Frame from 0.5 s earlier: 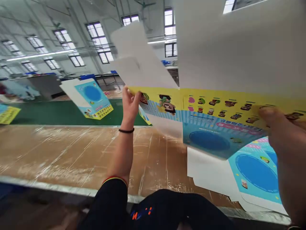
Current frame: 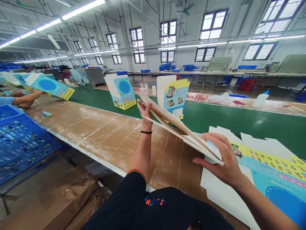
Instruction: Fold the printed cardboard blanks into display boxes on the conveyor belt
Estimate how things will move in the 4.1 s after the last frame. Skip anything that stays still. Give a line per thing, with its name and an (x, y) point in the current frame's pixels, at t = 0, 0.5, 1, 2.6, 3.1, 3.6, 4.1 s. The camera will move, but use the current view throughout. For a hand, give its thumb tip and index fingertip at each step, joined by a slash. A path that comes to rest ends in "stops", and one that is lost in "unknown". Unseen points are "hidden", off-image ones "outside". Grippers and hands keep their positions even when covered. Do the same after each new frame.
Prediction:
blue and yellow printed cardboard box: (181, 130) (203, 113) (213, 127) (184, 147) (184, 151) (176, 154) (174, 166)
left hand: (149, 102)/(138, 99) (162, 91)/(171, 90) (177, 96)/(179, 88) (167, 125)/(172, 122) (174, 142)/(180, 122) (169, 141)/(174, 127) (162, 151)/(167, 140)
right hand: (195, 156)/(204, 136) (241, 120)/(273, 97) (202, 117)/(209, 123) (193, 130)/(190, 124) (187, 140)/(183, 125) unknown

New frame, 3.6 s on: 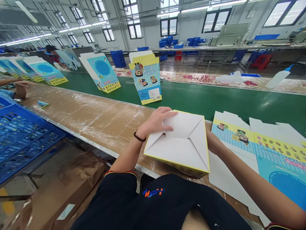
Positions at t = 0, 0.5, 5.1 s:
blue and yellow printed cardboard box: (179, 142) (177, 154) (169, 78)
blue and yellow printed cardboard box: (261, 163) (261, 163) (238, 99)
left hand: (171, 128)/(176, 113) (164, 140)/(169, 128) (206, 82)/(207, 69)

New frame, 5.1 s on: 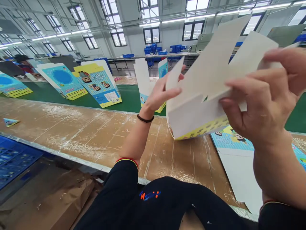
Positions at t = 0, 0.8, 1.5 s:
blue and yellow printed cardboard box: (210, 99) (196, 130) (191, 132)
left hand: (181, 87)/(183, 75) (182, 118)/(176, 102) (174, 115)/(180, 106)
right hand: (224, 103)/(222, 90) (185, 128)/(190, 134) (196, 118)/(199, 103)

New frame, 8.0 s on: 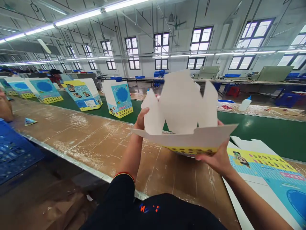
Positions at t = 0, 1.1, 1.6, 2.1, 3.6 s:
blue and yellow printed cardboard box: (184, 118) (203, 142) (196, 136) (194, 139) (189, 145)
left hand: (149, 106)/(155, 100) (178, 121)/(192, 118) (183, 126)/(180, 120) (177, 124)/(177, 117) (178, 131)/(177, 123)
right hand: (194, 153)/(215, 123) (185, 141)/(188, 150) (187, 138)/(187, 141) (206, 120)/(208, 118) (200, 134)/(195, 143)

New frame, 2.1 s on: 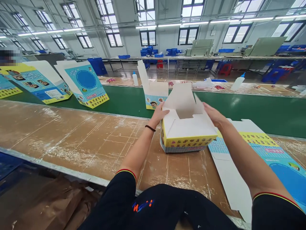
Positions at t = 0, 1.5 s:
blue and yellow printed cardboard box: (186, 125) (182, 132)
left hand: (168, 111)/(168, 103) (169, 119)/(168, 111)
right hand: (199, 104)/(201, 102) (192, 120)/(187, 129)

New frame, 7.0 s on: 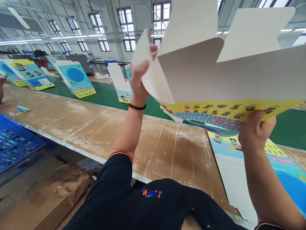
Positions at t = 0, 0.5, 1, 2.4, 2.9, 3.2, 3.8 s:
blue and yellow printed cardboard box: (210, 83) (210, 99) (208, 105) (198, 126) (194, 125) (193, 130) (194, 130)
left hand: (145, 57)/(150, 37) (157, 72)/(163, 72) (183, 96)/(193, 79) (179, 113)/(179, 103) (177, 111)/(180, 99) (180, 114)/(182, 115) (187, 126)/(185, 108)
right hand: (263, 110)/(241, 111) (237, 105)/(303, 61) (231, 118)/(261, 81) (198, 129)/(195, 125) (205, 114)/(211, 98) (207, 116)/(201, 117) (196, 123)/(198, 109)

